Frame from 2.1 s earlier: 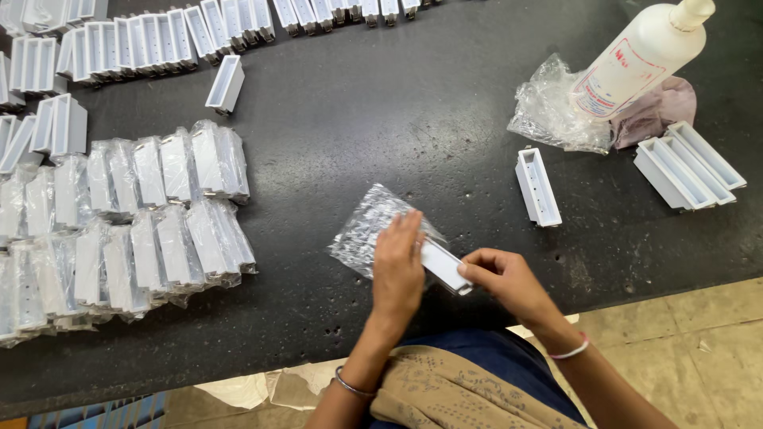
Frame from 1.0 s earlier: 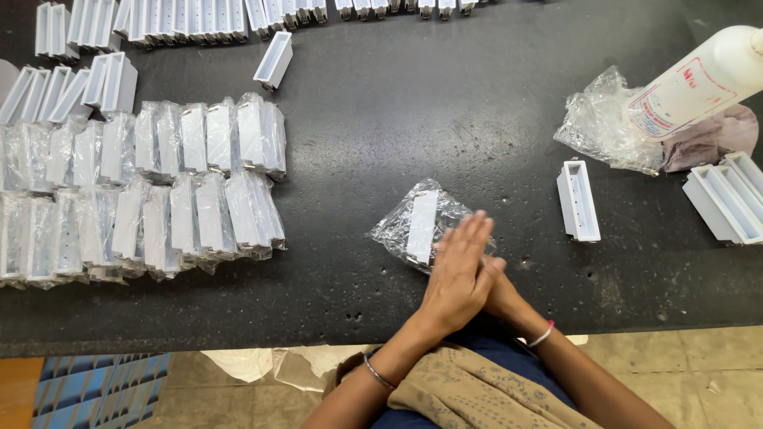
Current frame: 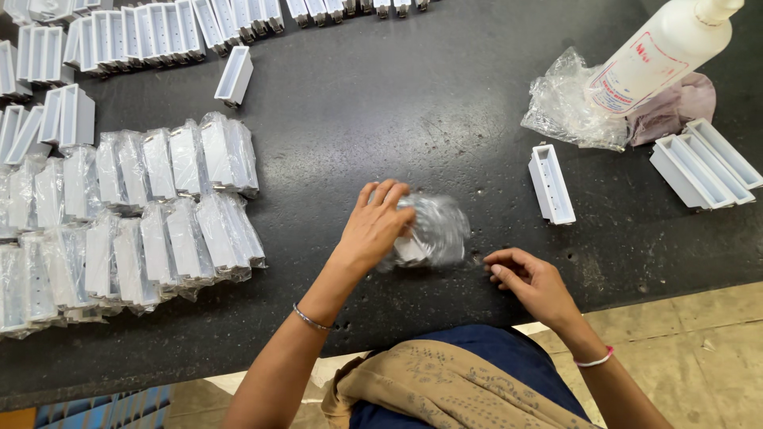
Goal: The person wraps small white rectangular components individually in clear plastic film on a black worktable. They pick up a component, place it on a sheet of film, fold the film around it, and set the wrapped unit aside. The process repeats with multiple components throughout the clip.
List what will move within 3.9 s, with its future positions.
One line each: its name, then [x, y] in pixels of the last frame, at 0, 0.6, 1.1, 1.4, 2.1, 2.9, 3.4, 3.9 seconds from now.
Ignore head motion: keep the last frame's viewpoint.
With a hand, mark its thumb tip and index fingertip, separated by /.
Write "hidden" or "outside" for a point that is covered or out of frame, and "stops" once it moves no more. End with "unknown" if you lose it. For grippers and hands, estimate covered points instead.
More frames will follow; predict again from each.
white rectangular plastic component: [408, 238] [414, 263] [418, 263] [425, 262] [423, 296] [424, 306] stops
clear plastic film sheet: [429, 232] [411, 253] [419, 254] [421, 250] [423, 284] [427, 295] [426, 298] [431, 292]
left hand: [407, 228]/[403, 226] [377, 234]/[340, 218] [416, 236]/[416, 234] [416, 240]/[412, 230] [423, 268]/[413, 263] [426, 282]/[400, 254] [427, 281]/[421, 250] [431, 280]/[427, 259]
right hand: [497, 270]/[488, 261] [482, 247]/[475, 241] [462, 258]/[461, 243] [463, 251]/[458, 234] [431, 285]/[422, 251] [439, 296]/[421, 262] [450, 282]/[441, 259] [452, 252]/[449, 252]

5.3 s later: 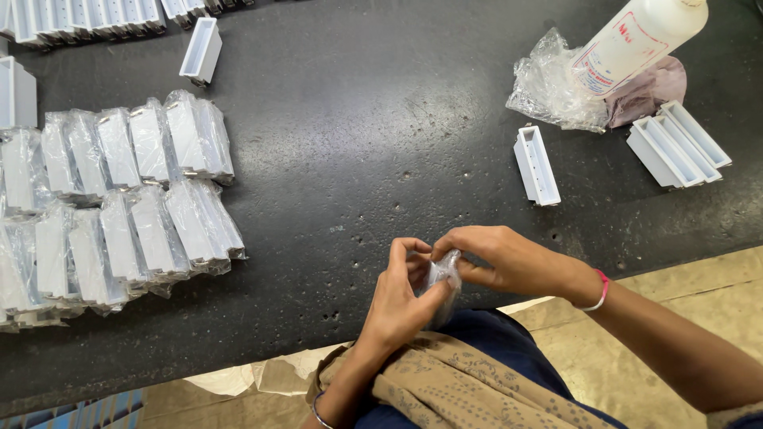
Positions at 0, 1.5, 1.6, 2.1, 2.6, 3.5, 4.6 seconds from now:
white rectangular plastic component: [441, 287] [445, 292] [445, 291] [442, 290] [437, 287] [426, 285] [240, 202]
clear plastic film sheet: [442, 281] [446, 290] [446, 289] [442, 286] [437, 283] [425, 280] [240, 202]
left hand: [447, 280]/[425, 251] [461, 296]/[445, 268] [459, 293]/[437, 261] [453, 279]/[426, 242] [451, 286]/[426, 238] [427, 272]/[402, 241] [243, 209]/[205, 183]
right hand: [456, 274]/[437, 254] [469, 285]/[450, 265] [469, 284]/[451, 263] [455, 273]/[447, 258] [451, 271]/[448, 260] [442, 283]/[428, 268] [468, 263]/[456, 240]

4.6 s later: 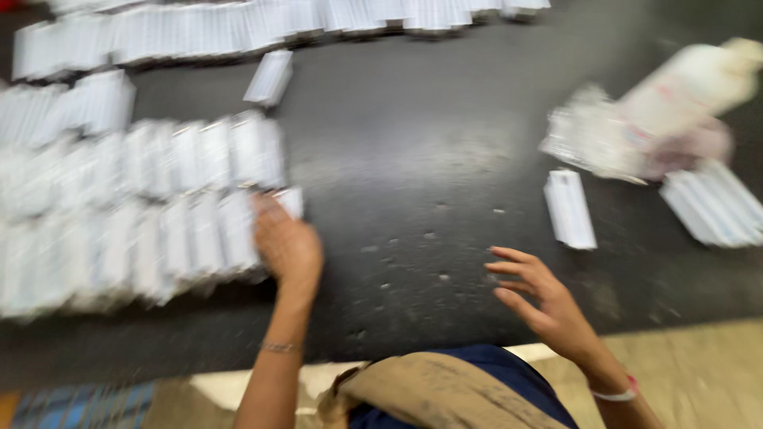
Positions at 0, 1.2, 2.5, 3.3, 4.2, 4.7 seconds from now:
clear plastic film sheet: hidden hidden [468, 187] [449, 232] [413, 241] [415, 239]
white bottle with red label: [682, 95] [727, 86] [673, 100] stops
left hand: [291, 221]/[263, 194] [621, 146]/[636, 90] [465, 207]/[462, 198] [463, 293]/[499, 260] [374, 233]/[362, 228] [438, 236]/[424, 199]
right hand: [501, 294]/[491, 271] [710, 80]/outside [483, 224]/[474, 209] [428, 250]/[425, 212] [447, 280]/[457, 236] [451, 283]/[451, 247]

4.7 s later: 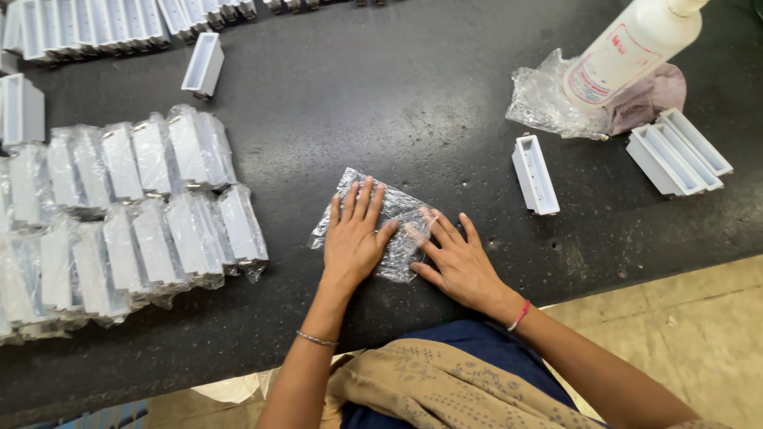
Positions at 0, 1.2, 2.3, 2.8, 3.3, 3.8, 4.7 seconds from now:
white rectangular plastic component: [535, 175] [489, 274] [413, 221] [404, 231] [405, 233] [406, 259] [419, 254]
clear plastic film sheet: [376, 226] [392, 233] [388, 241] [417, 240] [430, 242] [419, 241] [423, 239]
left hand: [399, 221]/[381, 183] [434, 242]/[438, 223] [455, 260]/[457, 231] [386, 221]/[397, 197] [416, 215]/[423, 184] [394, 208]/[381, 210] [418, 232]/[402, 234]
right hand: [417, 268]/[413, 230] [521, 268]/[501, 275] [450, 260]/[446, 259] [469, 264]/[461, 253] [486, 258]/[481, 251] [499, 262]/[492, 253] [487, 245]/[478, 235]

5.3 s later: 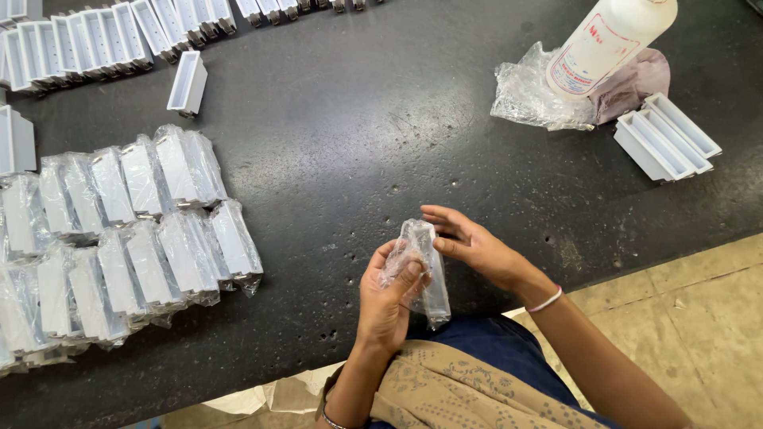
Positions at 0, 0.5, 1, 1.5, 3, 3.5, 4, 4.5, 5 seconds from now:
white rectangular plastic component: [427, 273] [419, 277] [431, 289] [427, 298] [437, 300] [435, 302] [432, 305] [430, 307] [435, 299]
clear plastic film sheet: [416, 267] [409, 275] [428, 280] [427, 291] [438, 294] [435, 295] [432, 297] [430, 299] [436, 290]
left hand: [415, 264]/[404, 243] [393, 268]/[385, 259] [422, 282]/[410, 255] [423, 273]/[392, 239] [440, 285]/[434, 252] [543, 249]/[526, 210] [495, 264]/[491, 222] [425, 290]/[421, 273] [425, 296]/[424, 270]
right hand: [434, 242]/[423, 212] [427, 258]/[414, 231] [433, 271]/[412, 244] [431, 290]/[403, 255] [457, 272]/[438, 256] unknown

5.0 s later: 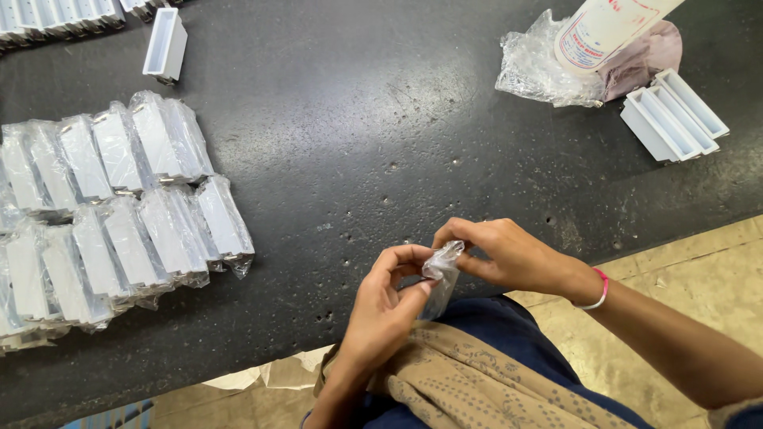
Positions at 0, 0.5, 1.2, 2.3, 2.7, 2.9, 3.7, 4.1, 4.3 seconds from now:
white rectangular plastic component: [440, 284] [435, 286] [443, 301] [435, 285] [440, 284] [439, 285] [206, 214] [213, 207] [238, 204]
clear plastic film sheet: [441, 274] [438, 280] [444, 298] [435, 281] [440, 280] [439, 282] [206, 214] [213, 207] [238, 204]
left hand: [430, 281]/[429, 253] [438, 266]/[426, 236] [447, 272]/[432, 235] [443, 277]/[423, 219] [445, 276]/[428, 219] [440, 277]/[418, 219] [242, 231]/[181, 213] [214, 213]/[183, 184] [248, 203]/[212, 189]
right hand: [452, 264]/[439, 245] [448, 268]/[439, 249] [461, 276]/[449, 271] [443, 264]/[439, 253] [457, 267]/[444, 257] [463, 270]/[445, 258] [463, 282]/[444, 257] [472, 295]/[453, 271] [504, 291]/[488, 268]

